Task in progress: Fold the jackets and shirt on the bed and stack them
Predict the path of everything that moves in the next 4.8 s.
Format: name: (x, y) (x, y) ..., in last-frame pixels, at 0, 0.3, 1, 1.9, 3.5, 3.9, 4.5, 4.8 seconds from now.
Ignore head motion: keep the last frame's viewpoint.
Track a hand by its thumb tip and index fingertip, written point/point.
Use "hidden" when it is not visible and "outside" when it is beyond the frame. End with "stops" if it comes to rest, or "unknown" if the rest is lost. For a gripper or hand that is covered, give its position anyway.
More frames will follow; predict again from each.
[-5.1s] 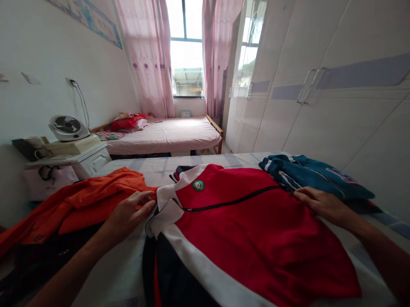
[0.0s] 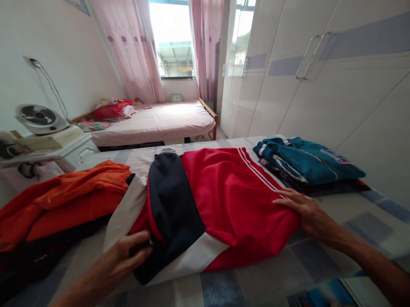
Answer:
red, white and navy zip jacket: (208, 205) (205, 208) (199, 187) hidden (197, 193) (202, 197) stops
right hand: (292, 213)/(277, 202) (295, 212)/(280, 206) (234, 160)/(228, 154) unknown

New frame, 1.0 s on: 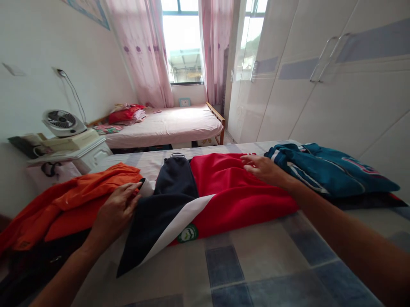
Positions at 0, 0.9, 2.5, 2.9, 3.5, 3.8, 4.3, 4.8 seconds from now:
red, white and navy zip jacket: (208, 194) hidden (207, 201) (210, 204) (211, 206) stops
left hand: (140, 195)/(140, 185) (149, 181)/(145, 173) (133, 207)/(140, 205) unknown

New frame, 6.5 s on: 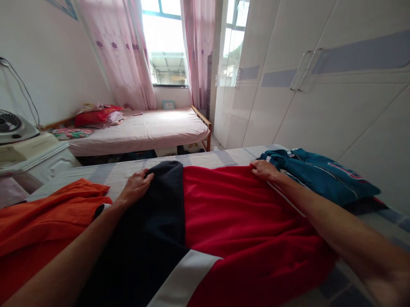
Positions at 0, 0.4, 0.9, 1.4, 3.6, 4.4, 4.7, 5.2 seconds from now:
red, white and navy zip jacket: (208, 226) (198, 222) (204, 231) (206, 236) (214, 231) (218, 228) (221, 230) (212, 237)
right hand: (251, 168)/(250, 167) (243, 162)/(243, 158) (306, 241)/(295, 240) (347, 254)/(331, 248) (325, 223)/(321, 220) (305, 211)/(299, 202) (196, 188)/(195, 183) (156, 179)/(156, 174)

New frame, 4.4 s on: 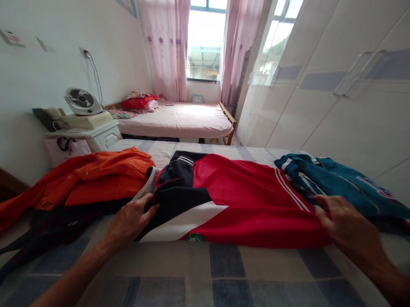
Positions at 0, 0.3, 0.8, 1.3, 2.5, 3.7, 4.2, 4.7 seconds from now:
red, white and navy zip jacket: (231, 200) (232, 204) (224, 206) (224, 204) (221, 201) (224, 213) (218, 209) (214, 208)
left hand: (158, 205)/(157, 203) (158, 205)/(156, 205) (159, 206)/(159, 207) (152, 208)/(156, 203) (186, 155)/(180, 151) unknown
right hand: (312, 207)/(308, 200) (218, 169)/(216, 165) (186, 157)/(186, 154) (290, 161)/(286, 155) (269, 169)/(264, 165) (291, 193)/(281, 191) (207, 165)/(210, 171) (209, 157)/(204, 142)

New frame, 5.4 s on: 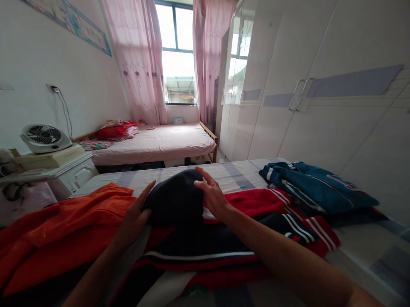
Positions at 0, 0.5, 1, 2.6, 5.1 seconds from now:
red, white and navy zip jacket: (215, 239) (212, 241) (216, 237) (226, 240) (263, 234)
left hand: (150, 208)/(152, 181) (156, 208)/(161, 189) (174, 220)/(181, 198) (136, 244)/(140, 251) (234, 199)/(229, 199)
right hand: (193, 186)/(190, 170) (206, 204)/(196, 187) (207, 193)/(203, 183) (290, 236)/(283, 216) unknown

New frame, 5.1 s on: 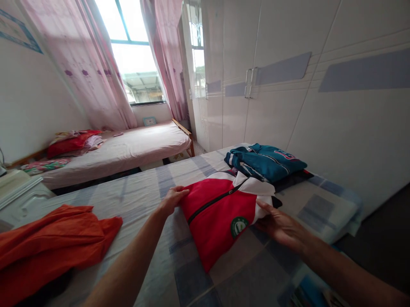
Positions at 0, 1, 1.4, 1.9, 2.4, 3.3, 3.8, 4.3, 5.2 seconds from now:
red, white and navy zip jacket: (221, 213) (198, 216) (197, 215) (195, 214) (197, 215) (200, 201) (243, 174) (266, 159) (258, 161)
left hand: (193, 190)/(191, 191) (186, 220)/(187, 200) (188, 227)/(184, 206) (187, 226)/(184, 206) (185, 224)/(183, 206) (162, 215)/(164, 201) (164, 215)/(167, 204) (166, 215)/(171, 207) (166, 214)/(175, 209)

